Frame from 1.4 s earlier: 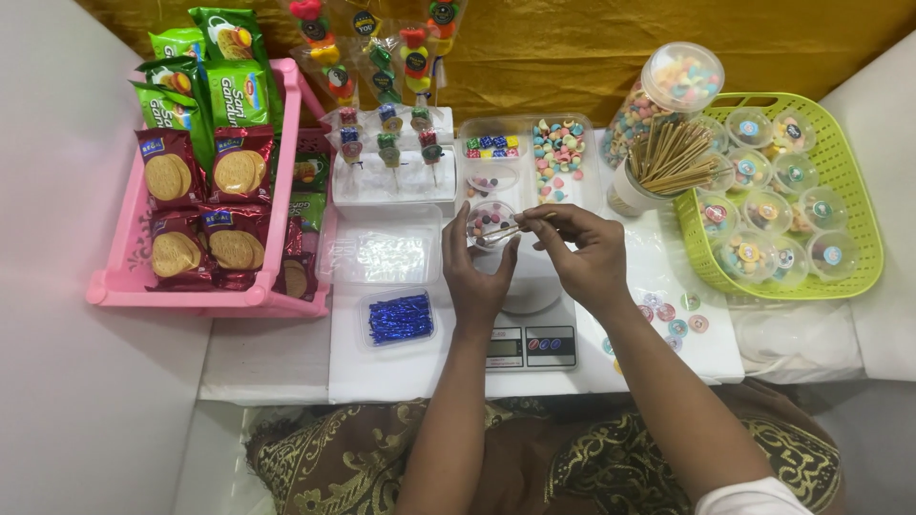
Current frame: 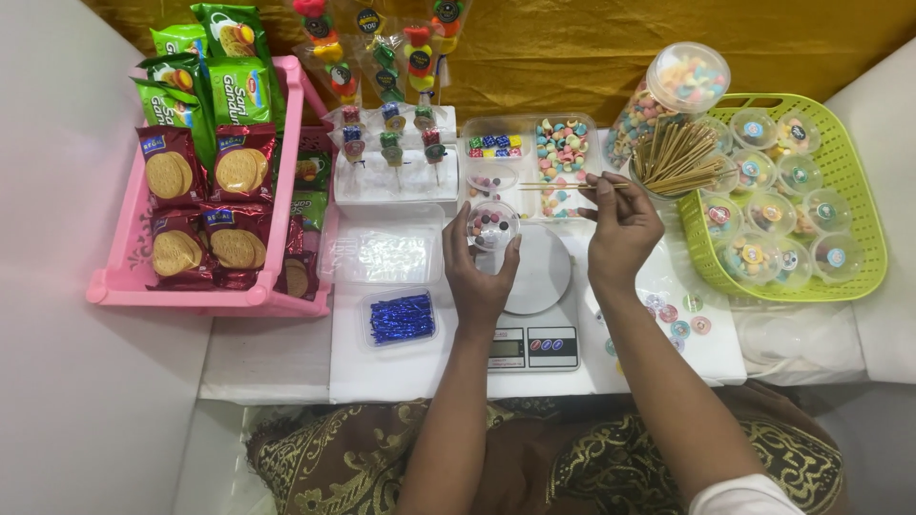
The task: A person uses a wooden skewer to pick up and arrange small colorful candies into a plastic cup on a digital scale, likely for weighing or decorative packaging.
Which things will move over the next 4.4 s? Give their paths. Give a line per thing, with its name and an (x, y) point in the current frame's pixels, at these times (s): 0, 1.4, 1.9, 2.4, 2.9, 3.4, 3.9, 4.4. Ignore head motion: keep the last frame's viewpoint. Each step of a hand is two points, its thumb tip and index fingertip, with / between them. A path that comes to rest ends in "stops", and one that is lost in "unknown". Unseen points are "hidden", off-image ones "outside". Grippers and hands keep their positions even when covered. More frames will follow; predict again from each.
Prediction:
pair of wooden skewers: (570, 186) (538, 220) (573, 180) (537, 175) (545, 175) (556, 181) (554, 189) (558, 193)
right hand: (603, 182)/(604, 176) (545, 212)/(546, 208) (596, 177)/(594, 169) (549, 170)/(548, 165) (546, 171)/(543, 165) (567, 175)/(564, 170) (564, 183)/(558, 177) (567, 191)/(562, 186)

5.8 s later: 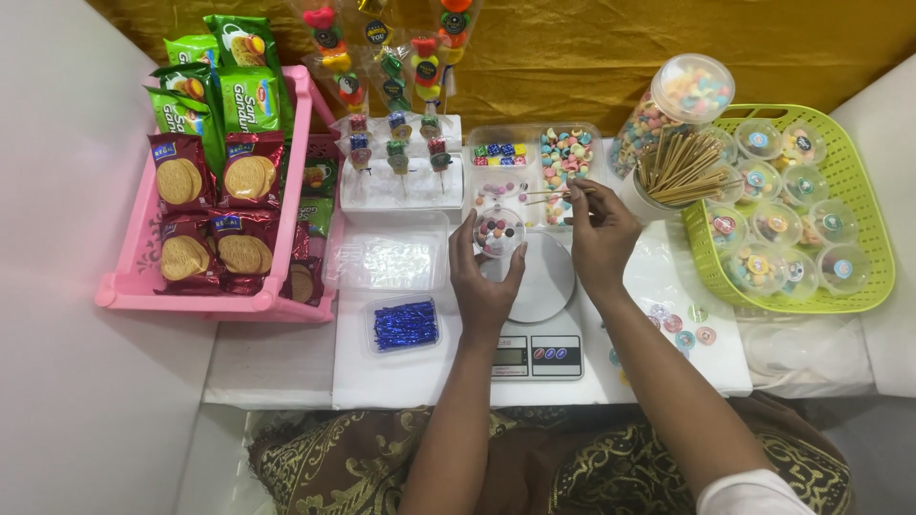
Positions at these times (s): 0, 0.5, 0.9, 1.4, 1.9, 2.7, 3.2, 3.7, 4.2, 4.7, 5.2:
pair of wooden skewers: (564, 193) (563, 194) (568, 194) (559, 200) (546, 217) (557, 180) (565, 180) (542, 227) (561, 181) (544, 181) (546, 183)
right hand: (574, 189)/(573, 183) (582, 189)/(581, 182) (578, 187)/(579, 182) (569, 195)/(564, 190) (557, 211)/(557, 209) (565, 178)/(564, 173) (585, 178)/(585, 170) (559, 220)/(558, 216) (582, 177)/(582, 168) (557, 177)/(556, 170) (562, 178)/(561, 171)

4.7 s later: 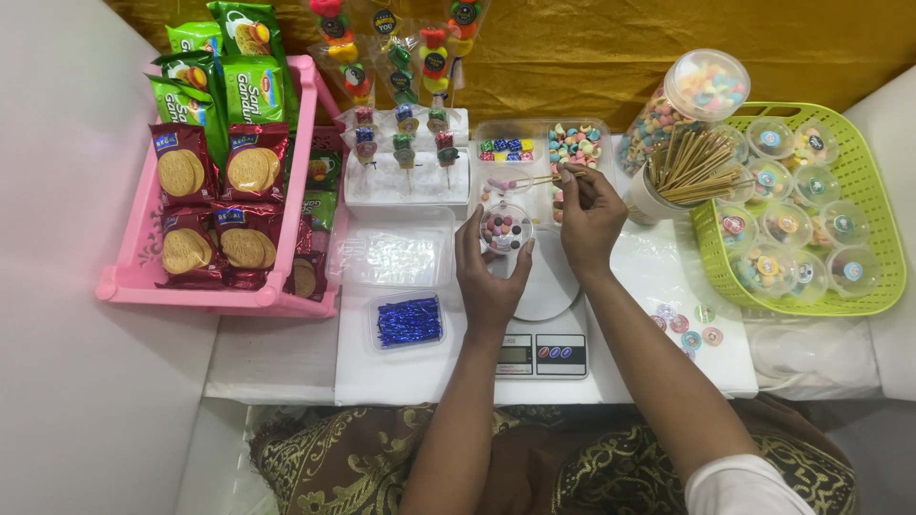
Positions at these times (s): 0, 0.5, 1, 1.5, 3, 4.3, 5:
right hand: (566, 173)/(565, 166) (570, 174)/(569, 167) (572, 177)/(570, 171) (579, 175)/(577, 171) (576, 178)/(574, 173) (586, 172)/(586, 166) (568, 174)/(567, 168)

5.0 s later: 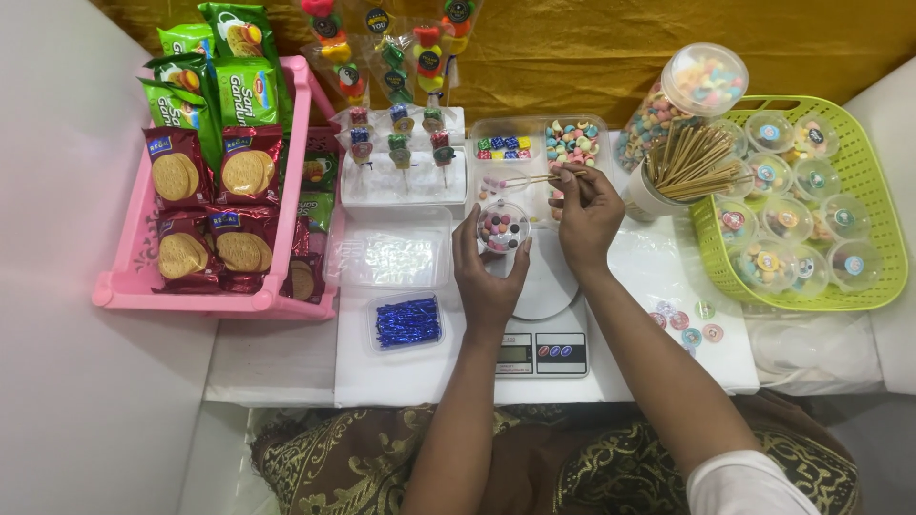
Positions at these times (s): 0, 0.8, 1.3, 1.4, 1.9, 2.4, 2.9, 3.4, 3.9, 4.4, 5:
pair of wooden skewers: (548, 177) (543, 177) (540, 178) (544, 177) (586, 204) (554, 226) (622, 166) (585, 185) (578, 186) (546, 192) (554, 194)
left hand: (527, 240)/(475, 204) (526, 242)/(476, 205) (526, 242)/(476, 205) (526, 242)/(476, 205) (527, 241)/(475, 205) (526, 247)/(476, 206) (525, 247)/(477, 208) (531, 245)/(479, 208) (528, 245)/(472, 213) (519, 244)/(458, 216) (523, 244)/(465, 213)
right hand: (565, 171)/(564, 165) (556, 171)/(555, 165) (551, 171)/(550, 167) (560, 172)/(559, 168) (615, 194)/(616, 192) (568, 223)/(567, 215) (659, 167)/(660, 158) (605, 181)/(606, 174) (595, 180)/(594, 171) (556, 185)/(553, 179) (572, 188)/(570, 181)

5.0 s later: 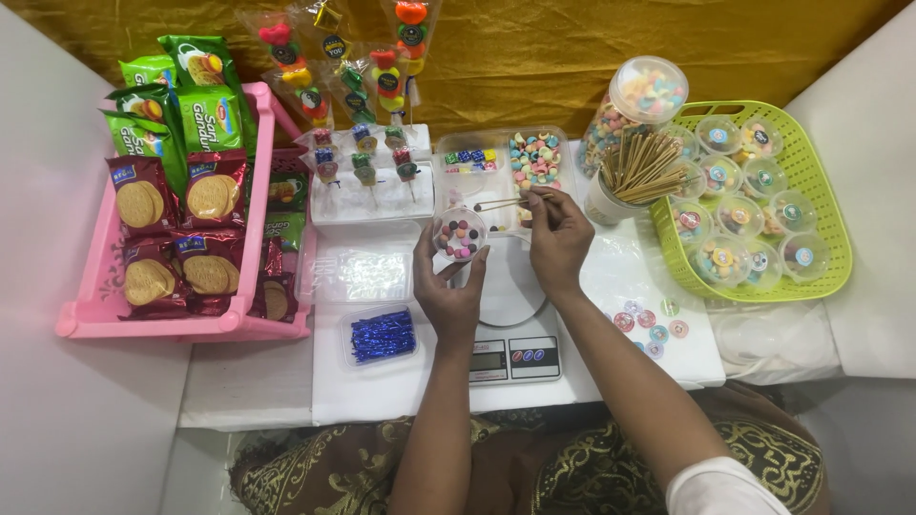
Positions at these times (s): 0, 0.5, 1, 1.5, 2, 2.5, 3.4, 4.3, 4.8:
pair of wooden skewers: (515, 202) (514, 220) (523, 196) (502, 199) (545, 182) (526, 202) (496, 187) (560, 171) (492, 191)
right hand: (531, 195)/(530, 189) (528, 214)/(526, 212) (540, 191)/(539, 182) (515, 193)/(513, 187) (574, 180)/(574, 171) (548, 199)/(545, 195) (510, 180)/(507, 174) (596, 174)/(596, 165) (504, 183)/(503, 179)

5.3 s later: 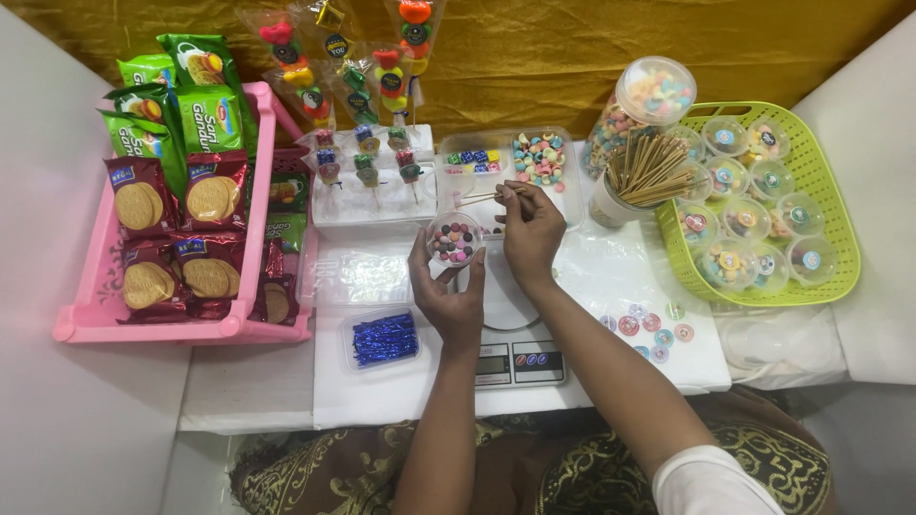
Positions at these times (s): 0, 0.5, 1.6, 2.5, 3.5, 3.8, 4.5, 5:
pair of wooden skewers: (494, 195) (540, 202) (504, 190) (526, 215) (506, 215) (504, 214) (505, 204) (492, 202)
right hand: (506, 189)/(505, 184) (570, 195)/(566, 190) (516, 184)/(515, 178) (535, 207)/(535, 203) (519, 205)/(519, 199) (518, 205)/(517, 200) (521, 200)/(519, 193) (504, 197)/(502, 192)

